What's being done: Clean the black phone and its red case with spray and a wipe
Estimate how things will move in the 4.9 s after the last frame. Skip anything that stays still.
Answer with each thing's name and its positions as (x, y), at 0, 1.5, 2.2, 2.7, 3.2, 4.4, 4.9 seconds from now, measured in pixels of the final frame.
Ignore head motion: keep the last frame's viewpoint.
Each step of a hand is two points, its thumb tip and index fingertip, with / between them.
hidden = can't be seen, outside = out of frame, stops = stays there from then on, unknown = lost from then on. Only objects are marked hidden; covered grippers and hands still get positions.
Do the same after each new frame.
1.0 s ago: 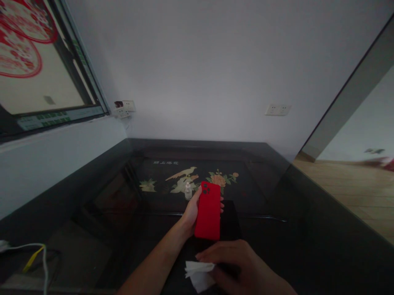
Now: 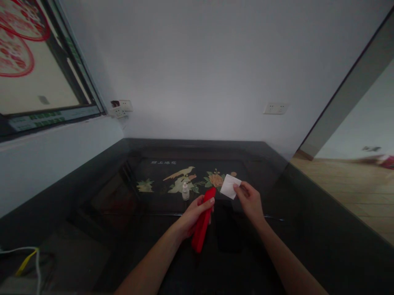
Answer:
black smartphone: (228, 225) (228, 225) (228, 225) (228, 225) (230, 222) (224, 217) (233, 211)
white wipe: (230, 186) (233, 189) (236, 186) (242, 185) (243, 185) (248, 183) (248, 183)
left hand: (214, 198)/(211, 203) (198, 206)/(195, 199) (215, 208)/(208, 204) (239, 216)/(219, 206) (239, 216)/(221, 207) (237, 211)/(224, 200) (241, 238)/(229, 193)
right hand: (234, 185)/(234, 188) (235, 185)/(234, 187) (239, 183)/(237, 184) (246, 180)/(242, 179) (247, 181)/(244, 182) (252, 178)/(248, 179) (252, 178)/(247, 178)

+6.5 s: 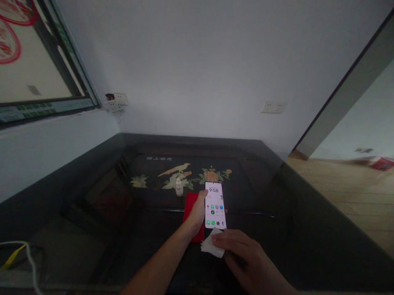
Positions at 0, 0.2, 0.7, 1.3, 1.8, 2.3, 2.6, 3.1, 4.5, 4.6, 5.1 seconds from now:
white wipe: (212, 243) (221, 202) (213, 218) (231, 228) (245, 196) (221, 190) (209, 228) (227, 192) (223, 220) (226, 225) (239, 230)
left hand: (208, 192)/(219, 196) (209, 192)/(218, 195) (209, 192)/(216, 194) (227, 206)/(212, 193) (214, 193)/(222, 199) (213, 193)/(225, 195) (208, 190)/(224, 195) (210, 191)/(223, 193) (212, 187)/(221, 199) (209, 187)/(217, 197) (212, 189)/(214, 197)
right hand: (229, 253)/(212, 244) (233, 209)/(224, 201) (225, 228)/(212, 219) (239, 232)/(231, 226) (248, 199)/(246, 195) (228, 198)/(219, 190) (219, 241)/(204, 230) (234, 196)/(227, 190) (231, 234)/(218, 227) (233, 240)/(221, 231) (254, 240)/(242, 229)

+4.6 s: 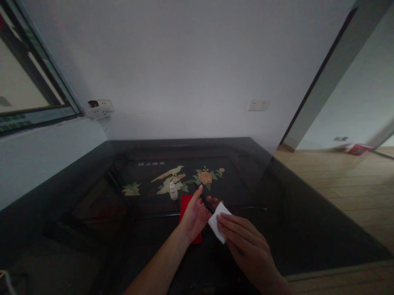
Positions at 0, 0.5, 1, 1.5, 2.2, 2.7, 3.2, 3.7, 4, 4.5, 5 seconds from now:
red phone case: (185, 210) (185, 210) (185, 210) (185, 210) (185, 210) (185, 210) (185, 210) (185, 210) (185, 210) (191, 220) (197, 213)
black smartphone: (207, 205) (210, 205) (209, 206) (209, 207) (207, 209) (207, 211) (209, 212) (210, 210) (212, 213) (212, 212) (213, 210)
white wipe: (219, 222) (232, 225) (219, 228) (234, 232) (239, 209) (240, 209) (239, 209) (241, 203) stops
left hand: (202, 187)/(211, 197) (205, 189)/(208, 196) (203, 188)/(207, 197) (204, 189)/(208, 197) (218, 200)/(205, 194) (217, 201)/(203, 193) (220, 204)/(203, 194) (221, 203)/(204, 192) (209, 198)/(206, 195) (182, 210)/(178, 213) (192, 199)/(192, 198)
right hand: (228, 235)/(215, 228) (247, 233)/(235, 224) (230, 240)/(218, 234) (242, 234)/(235, 228) (244, 205)/(243, 201) (242, 200)/(242, 196) (242, 200)/(240, 197) (213, 195)/(214, 205) (214, 197)/(213, 204) (215, 195)/(213, 202) (216, 194)/(214, 201)

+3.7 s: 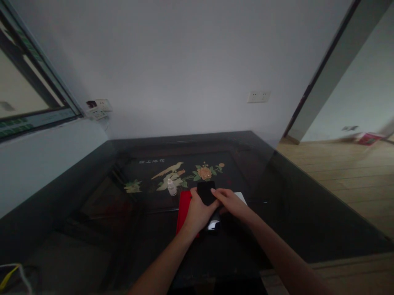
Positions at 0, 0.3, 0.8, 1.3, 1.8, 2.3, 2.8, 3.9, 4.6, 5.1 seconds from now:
red phone case: (183, 210) (183, 210) (189, 215) (194, 209) (198, 204) (196, 206) (195, 206) (191, 204) (196, 208) (196, 212)
black smartphone: (208, 205) (210, 208) (211, 207) (211, 205) (211, 204) (208, 204) (207, 204) (202, 201) (200, 208) (199, 212)
left hand: (219, 198)/(202, 188) (207, 193)/(204, 191) (181, 206)/(177, 208) (190, 195)/(190, 194) (201, 190)/(202, 192) (200, 193)/(202, 195) (199, 191)/(200, 194) (195, 187)/(196, 189) (192, 185)/(194, 185) (194, 186)/(196, 188)
right hand: (211, 190)/(212, 200) (212, 193)/(211, 199) (213, 190)/(211, 197) (214, 189)/(212, 196) (213, 190)/(213, 197) (213, 191)/(214, 196) (215, 195)/(212, 193) (210, 216)/(205, 210) (210, 224)/(204, 217) (213, 230)/(205, 222)

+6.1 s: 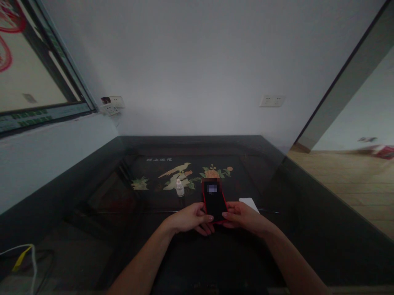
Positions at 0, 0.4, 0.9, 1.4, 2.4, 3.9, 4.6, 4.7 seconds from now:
red phone case: (214, 202) (214, 201) (211, 207) (211, 212) (212, 219) (213, 222) stops
black smartphone: (214, 201) (214, 201) (211, 207) (211, 212) (212, 219) stops
left hand: (216, 219)/(213, 217) (213, 205)/(210, 207) (204, 196)/(208, 195) (207, 198)/(208, 199) (204, 200)/(204, 197) (203, 199)/(205, 198) (184, 182)/(173, 174) (186, 187)/(175, 176)
right hand: (222, 217)/(217, 212) (223, 216)/(217, 209) (222, 225)/(213, 216) (222, 214)/(218, 212) (222, 210)/(219, 216) (228, 196)/(230, 203) (226, 197)/(228, 203) (228, 195)/(230, 201)

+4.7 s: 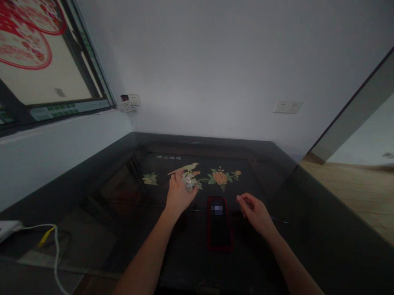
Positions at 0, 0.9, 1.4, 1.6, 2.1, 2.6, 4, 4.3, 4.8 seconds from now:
left hand: (195, 186)/(185, 174) (197, 182)/(189, 177) (227, 213)/(208, 197) (232, 217)/(209, 197) (231, 212)/(212, 199) (229, 212)/(212, 199) (231, 212)/(209, 195) (221, 206)/(210, 197) (231, 215)/(212, 198)

